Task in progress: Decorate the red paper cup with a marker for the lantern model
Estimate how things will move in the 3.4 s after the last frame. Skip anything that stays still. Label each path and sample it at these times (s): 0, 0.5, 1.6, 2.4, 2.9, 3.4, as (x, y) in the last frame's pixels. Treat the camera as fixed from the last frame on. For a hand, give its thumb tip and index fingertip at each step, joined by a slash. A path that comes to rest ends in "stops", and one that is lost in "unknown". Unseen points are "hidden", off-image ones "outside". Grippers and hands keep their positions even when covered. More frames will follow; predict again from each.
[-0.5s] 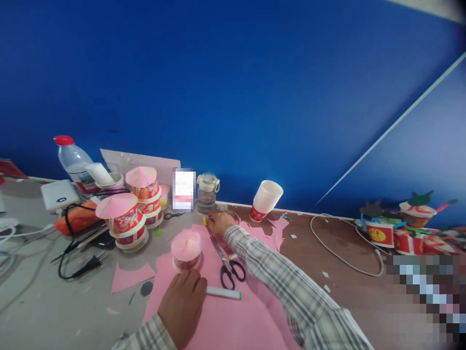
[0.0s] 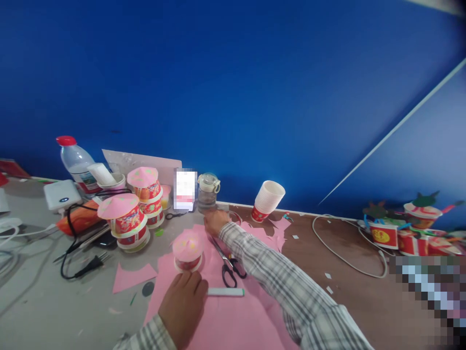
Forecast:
white marker with green ends: hidden (242, 251) (222, 288) (230, 285) (228, 288) (211, 289)
white marker with yellow ends: (222, 292) (223, 289) (198, 286) (198, 286) (201, 290) (209, 278)
yellow marker cap: hidden hidden (235, 296) (225, 311) (222, 314) hidden
left hand: (205, 296)/(208, 292) (205, 291)/(205, 290) (190, 279)/(196, 274) (191, 280)/(195, 275) (201, 290)/(206, 286) (163, 281)/(169, 256)
right hand: (202, 219)/(202, 213) (247, 236)/(245, 231) (231, 298)/(218, 283) (227, 320)/(209, 291) (219, 318)/(203, 303) (231, 278)/(220, 273)

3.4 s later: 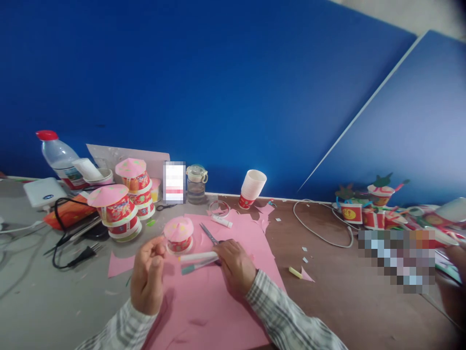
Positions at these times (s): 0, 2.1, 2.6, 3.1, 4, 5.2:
white marker with green ends: (200, 265) (216, 206) stops
white marker with yellow ends: (198, 257) (223, 206) stops
cup lantern with pink roof: (179, 235) (185, 242) (196, 209) (131, 147) hidden (130, 163)
green marker cap: (187, 270) (208, 202) stops
left hand: (155, 258)/(160, 238) (187, 257)/(173, 224) (188, 256)/(189, 251) (191, 262)/(194, 254) (191, 263)/(195, 256) unknown
right hand: (219, 257)/(210, 254) (190, 244)/(188, 232) (196, 209)/(196, 202) (127, 151)/(133, 140) unknown

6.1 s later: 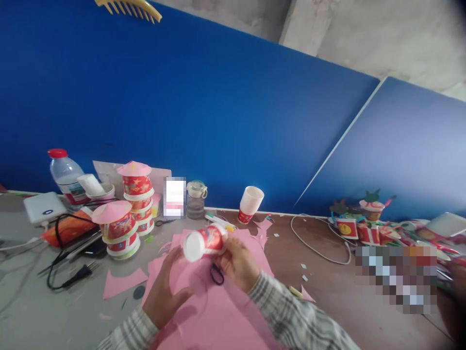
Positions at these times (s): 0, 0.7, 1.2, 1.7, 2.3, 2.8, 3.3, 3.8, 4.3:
white marker with green ends: (216, 221) (216, 221) (217, 222) (227, 211) (200, 265) (302, 218) (221, 261) (221, 291) (219, 287)
red paper cup: (205, 242) (190, 282) (195, 288) (196, 285) (196, 285) (196, 285) (197, 285) (184, 270) (187, 273)
green marker cap: (208, 217) (208, 217) (209, 217) (214, 205) (176, 278) (155, 257) hidden hidden hidden
left hand: (192, 289)/(178, 247) (194, 296)/(187, 259) (197, 310)/(195, 261) (180, 288)/(182, 252) (177, 284)/(185, 269) (158, 265)/(163, 248) (187, 308)/(189, 260) (190, 285)/(184, 255) (188, 283)/(183, 259)
right hand: (227, 231)/(215, 235) (231, 239)/(227, 232) (233, 223)/(231, 218) (243, 217)/(237, 213) (208, 270)/(203, 258) (291, 215)/(281, 209) (206, 286)/(208, 256) (207, 301)/(205, 285) unknown

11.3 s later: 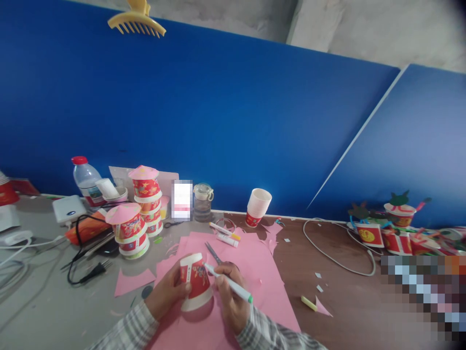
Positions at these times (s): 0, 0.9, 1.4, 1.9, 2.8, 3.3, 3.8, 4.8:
white marker with green ends: (229, 283) (218, 298) (227, 283) (222, 302) (217, 312) (213, 318) (216, 312) (215, 310)
red paper cup: (194, 281) (193, 281) (194, 282) (193, 279) (195, 274) stops
right hand: (221, 275)/(215, 274) (206, 293)/(201, 288) (218, 277)/(212, 276) (211, 302)/(203, 280) (201, 312)/(196, 290) (199, 321)/(193, 296) (200, 310)/(197, 290) (205, 317)/(199, 288)

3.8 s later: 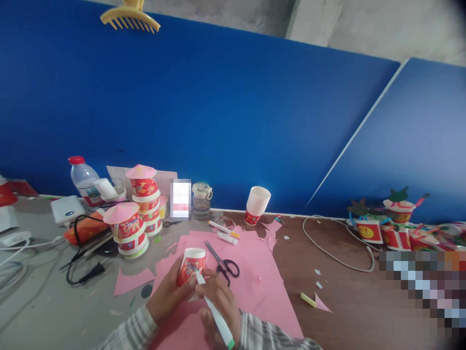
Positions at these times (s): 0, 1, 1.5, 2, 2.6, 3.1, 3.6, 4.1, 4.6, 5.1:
white marker with green ends: (215, 310) (214, 308) (214, 304) (210, 302) (221, 298) (217, 299) (223, 296) (217, 304) (214, 310) (218, 299)
left hand: (195, 279)/(195, 254) (196, 282)/(195, 253) (200, 289)/(198, 260) (198, 288)/(197, 260) (201, 289)/(196, 257) (202, 289)/(196, 258) (199, 284)/(193, 254) (201, 287)/(195, 259) (201, 285)/(197, 263) (199, 284)/(196, 263)
right hand: (199, 308)/(196, 288) (204, 315)/(197, 286) (202, 308)/(195, 283) (198, 305)/(191, 285) (208, 294)/(201, 278) (205, 296)/(197, 283) (212, 288)/(208, 269) (205, 305)/(204, 279) (202, 314)/(195, 288) (206, 298)/(202, 278)

